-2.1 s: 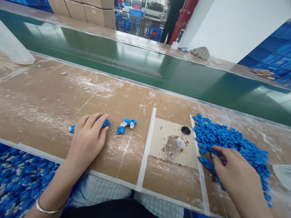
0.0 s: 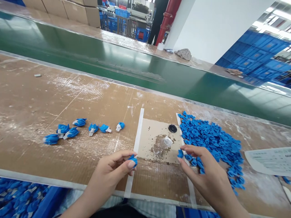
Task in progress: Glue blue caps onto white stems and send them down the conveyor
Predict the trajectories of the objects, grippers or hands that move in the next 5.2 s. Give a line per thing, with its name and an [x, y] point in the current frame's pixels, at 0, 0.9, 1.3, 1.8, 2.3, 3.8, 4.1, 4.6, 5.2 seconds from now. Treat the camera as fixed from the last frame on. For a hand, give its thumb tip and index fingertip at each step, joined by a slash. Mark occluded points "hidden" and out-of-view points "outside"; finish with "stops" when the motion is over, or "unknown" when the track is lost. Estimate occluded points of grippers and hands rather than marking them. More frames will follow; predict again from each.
blue and white plastic stem piece: [133, 162] [146, 174] [146, 175] [137, 171] [92, 145] [85, 138] stops
blue and white plastic stem piece: [105, 129] [105, 129] [105, 129] [105, 129] [105, 129] [119, 146] [130, 154] [156, 165] [154, 166]
small blue plastic cap: [181, 154] [161, 168] [153, 173] hidden hidden hidden hidden hidden hidden
small blue plastic cap: hidden hidden hidden hidden [184, 160] [170, 143] [168, 145] [172, 162] [158, 165]
left hand: [135, 161]/[137, 158] [148, 165]/[154, 169] [147, 166]/[152, 168] [145, 175]/[143, 168] [95, 145]/[97, 136] [120, 148]/[122, 142] [130, 156]/[131, 148] [157, 161]/[152, 150] [158, 165]/[153, 155]
right hand: [182, 157]/[182, 150] [167, 173]/[168, 163] [155, 179]/[162, 170] [166, 174]/[166, 162] [185, 162]/[182, 158] [173, 148]/[170, 133] [171, 149]/[166, 137] [175, 169]/[174, 147] [159, 172]/[158, 157]

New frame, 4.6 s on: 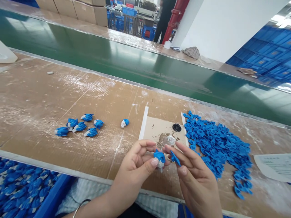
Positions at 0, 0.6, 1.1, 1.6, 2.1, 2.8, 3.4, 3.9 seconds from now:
blue and white plastic stem piece: [159, 159] [157, 161] [126, 146] hidden hidden [102, 131] stops
blue and white plastic stem piece: [125, 123] [125, 123] [125, 123] [125, 123] [124, 123] [124, 137] [130, 147] [137, 149]
small blue plastic cap: [175, 158] [161, 160] hidden hidden hidden hidden hidden hidden
small blue plastic cap: hidden hidden hidden [187, 157] [186, 160] [183, 158] [172, 141] [179, 157]
left hand: [160, 156]/[156, 146] [161, 160]/[156, 151] [131, 147]/[129, 142] [118, 130]/[121, 123] [125, 125]/[125, 127] [126, 143]/[132, 137] [126, 145]/[136, 141] [136, 152]/[140, 144]
right hand: [177, 165]/[177, 144] [161, 168]/[161, 152] [196, 153]/[195, 150] [190, 153]/[187, 150] [192, 158]/[187, 154] [185, 162]/[181, 153] [174, 144]/[170, 131] [183, 161]/[180, 146]

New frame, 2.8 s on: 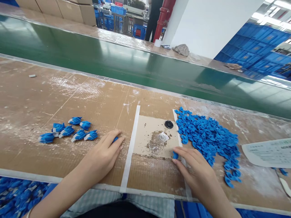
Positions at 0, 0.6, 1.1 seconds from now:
blue and white plastic stem piece: [115, 139] [121, 149] [128, 151]
small blue plastic cap: [175, 156] [163, 139] [169, 156]
left hand: [117, 145]/[124, 139] [117, 148]/[128, 143] [126, 155]/[131, 146]
right hand: [177, 159]/[172, 151] [165, 142]/[161, 130] [172, 159]/[169, 144]

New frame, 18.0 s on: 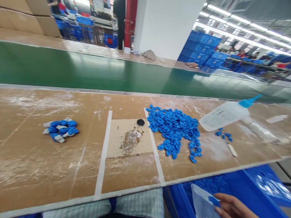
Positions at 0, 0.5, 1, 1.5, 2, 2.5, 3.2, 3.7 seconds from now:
blue and white plastic stem piece: hidden [67, 138] [73, 140] [75, 144] [74, 143] [74, 145] [99, 157] [97, 167]
small blue plastic cap: hidden hidden [149, 163] [148, 162] [151, 163] [150, 163] [132, 142] [108, 162]

